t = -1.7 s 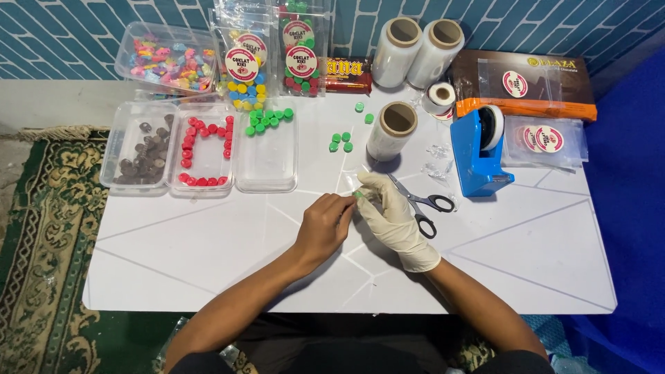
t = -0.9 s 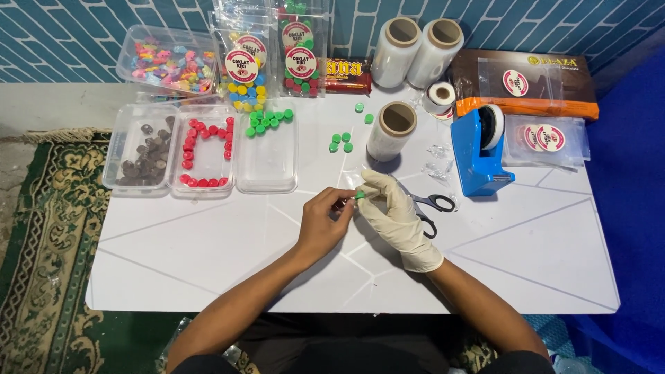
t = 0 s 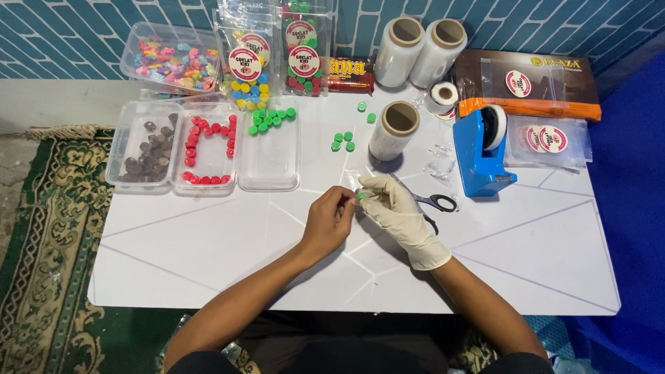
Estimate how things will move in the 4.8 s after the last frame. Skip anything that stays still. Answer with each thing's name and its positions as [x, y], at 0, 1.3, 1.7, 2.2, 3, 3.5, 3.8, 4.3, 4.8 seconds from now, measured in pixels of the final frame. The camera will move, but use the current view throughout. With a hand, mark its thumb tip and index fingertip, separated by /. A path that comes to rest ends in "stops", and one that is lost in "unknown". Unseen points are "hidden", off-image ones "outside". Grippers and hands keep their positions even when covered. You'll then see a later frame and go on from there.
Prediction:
small green candy: [361, 195] [361, 205] [363, 203] [365, 203] [362, 209] [362, 210] [364, 214] [364, 211] hidden
small piece of clear plastic wrap: [355, 197] [354, 216] [354, 215] hidden hidden hidden hidden hidden hidden
left hand: [352, 200]/[354, 200] [351, 211]/[354, 192] [369, 217]/[361, 188] [359, 208]/[357, 195] [354, 213]/[354, 225] [354, 214]/[351, 227] [355, 214]/[353, 230] [358, 214]/[353, 227] [357, 215]/[357, 224]
right hand: [361, 203]/[362, 180] [364, 205]/[361, 191] [363, 208]/[366, 191] [360, 209]/[364, 195] [364, 207]/[355, 201] [368, 205]/[360, 196] [359, 222]/[359, 211] [366, 208]/[357, 199] [365, 206]/[362, 207]

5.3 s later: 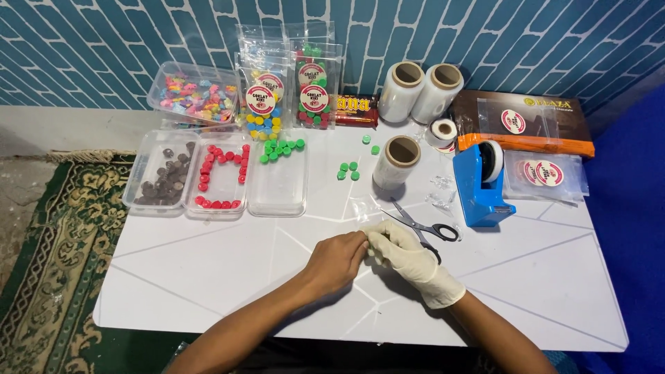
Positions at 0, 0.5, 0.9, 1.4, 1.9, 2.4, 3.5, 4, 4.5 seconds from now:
right hand: [373, 235]/[366, 238] [371, 234]/[364, 237] [369, 244]/[366, 223] [364, 248]/[359, 230] [370, 247]/[359, 236] [368, 250]/[360, 237] [369, 246]/[359, 236] [368, 250]/[361, 237] [369, 245]/[360, 233]

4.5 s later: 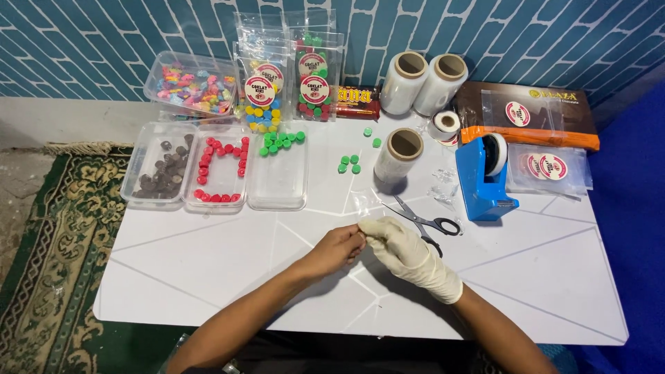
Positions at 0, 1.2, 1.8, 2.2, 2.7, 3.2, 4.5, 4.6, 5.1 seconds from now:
small green candy: hidden [365, 235] [371, 236] [369, 236] [366, 237] [367, 233] [349, 209] [347, 206] [346, 203]
black-handled scissors: [422, 222] [422, 222] [422, 222] [422, 222] [422, 222] [422, 222] [412, 226] [417, 222] [400, 223]
left hand: [362, 239]/[365, 249] [357, 235]/[358, 248] [361, 239]/[362, 246] [358, 241]/[360, 251] [356, 234]/[359, 248] [359, 234]/[360, 247] [340, 211]/[347, 223] [337, 209]/[345, 221] [336, 205]/[343, 218]
right hand: [369, 238]/[360, 226] [366, 249]/[362, 220] [376, 227]/[365, 224] [366, 245]/[356, 228] [368, 241]/[365, 231] [366, 236]/[364, 225] [429, 247]/[428, 220] [433, 242]/[431, 221] [401, 252]/[404, 223]

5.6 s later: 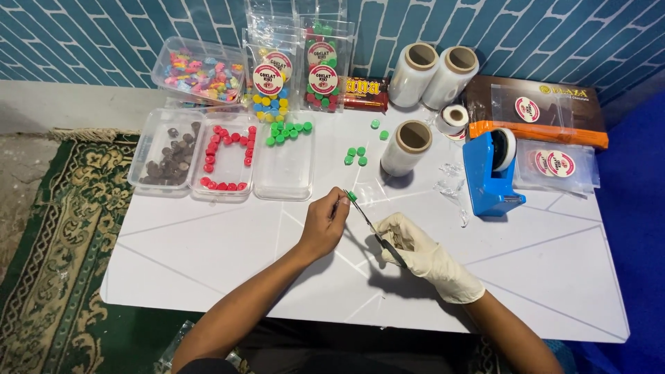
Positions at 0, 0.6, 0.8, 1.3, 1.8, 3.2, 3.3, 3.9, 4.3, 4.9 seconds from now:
black-handled scissors: [376, 233] [375, 230] [374, 228] [379, 229] [381, 230] [406, 215] [411, 213] [423, 209] [419, 208] [430, 206]
small piece of clear plastic wrap: hidden hidden [339, 208] [343, 207] [344, 206] [344, 215] [344, 215] [339, 205] [336, 200] [377, 231]
left hand: [345, 199]/[347, 212] [351, 206]/[344, 208] [344, 202]/[345, 203] [351, 201]/[349, 213] [350, 202]/[352, 212] [348, 212]/[344, 215] [350, 213]/[344, 211] [340, 199]/[340, 203] [338, 199]/[338, 205] [379, 231]/[380, 234]
right hand: [373, 255]/[375, 229] [379, 248]/[381, 232] [381, 244]/[382, 233] [386, 243]/[384, 238] [386, 245]/[386, 236] [401, 235]/[407, 214] [408, 235]/[411, 214] [432, 220]/[432, 207] [427, 225]/[423, 214] [385, 237]/[380, 226]

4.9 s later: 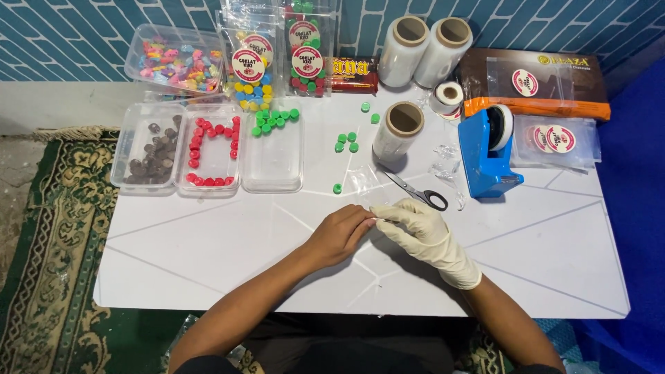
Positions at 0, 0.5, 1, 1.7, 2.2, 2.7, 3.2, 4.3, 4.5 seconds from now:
small green candy: [337, 188] [337, 188] [340, 184] [348, 187] [349, 189] [352, 190] [364, 201] stops
small piece of clear plastic wrap: [372, 219] [461, 188] hidden hidden hidden hidden hidden hidden hidden
small strip of clear tape: hidden hidden hidden [511, 173] [509, 190] [495, 192] [401, 186] [371, 205] [374, 206]
left hand: [373, 219]/[375, 222] [348, 196]/[340, 182] [338, 192]/[338, 183] [347, 195]/[345, 185] [350, 196]/[347, 187] [353, 199]/[351, 189] [364, 210]/[363, 194] [358, 203]/[351, 193] [361, 201]/[357, 192]
right hand: [381, 225]/[375, 214] [447, 175]/[450, 171] [522, 162]/[521, 161] [511, 164]/[512, 168] [511, 184]/[508, 189] [493, 188]/[489, 189] [415, 182]/[406, 189] [385, 201]/[379, 209] [382, 208]/[381, 209]

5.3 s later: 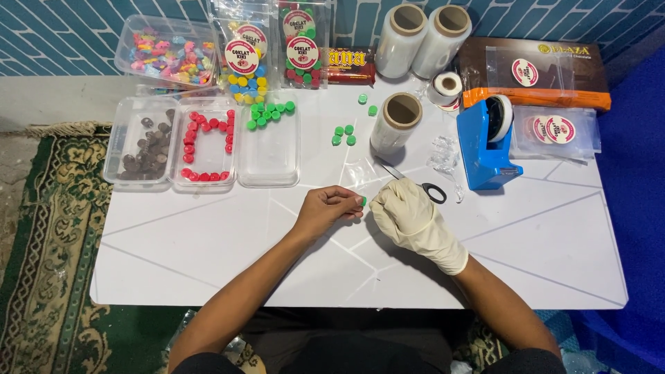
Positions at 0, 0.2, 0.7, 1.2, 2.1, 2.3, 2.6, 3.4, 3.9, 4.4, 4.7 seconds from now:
left hand: [362, 200]/[360, 198] [362, 200]/[358, 199] [362, 201]/[359, 201] [362, 200]/[361, 199] [364, 216]/[361, 200] [363, 215]/[361, 201] [362, 215]/[361, 205] [358, 203]/[361, 193] [363, 207]/[361, 198] stops
right hand: [376, 205]/[381, 208] [375, 205]/[382, 208] [375, 206]/[382, 209] [373, 209]/[379, 208] [374, 210]/[379, 208] [374, 209]/[379, 208] [373, 208]/[379, 210] [371, 202]/[378, 185] [376, 200]/[379, 188] [377, 206]/[378, 196] [382, 200]/[383, 192]

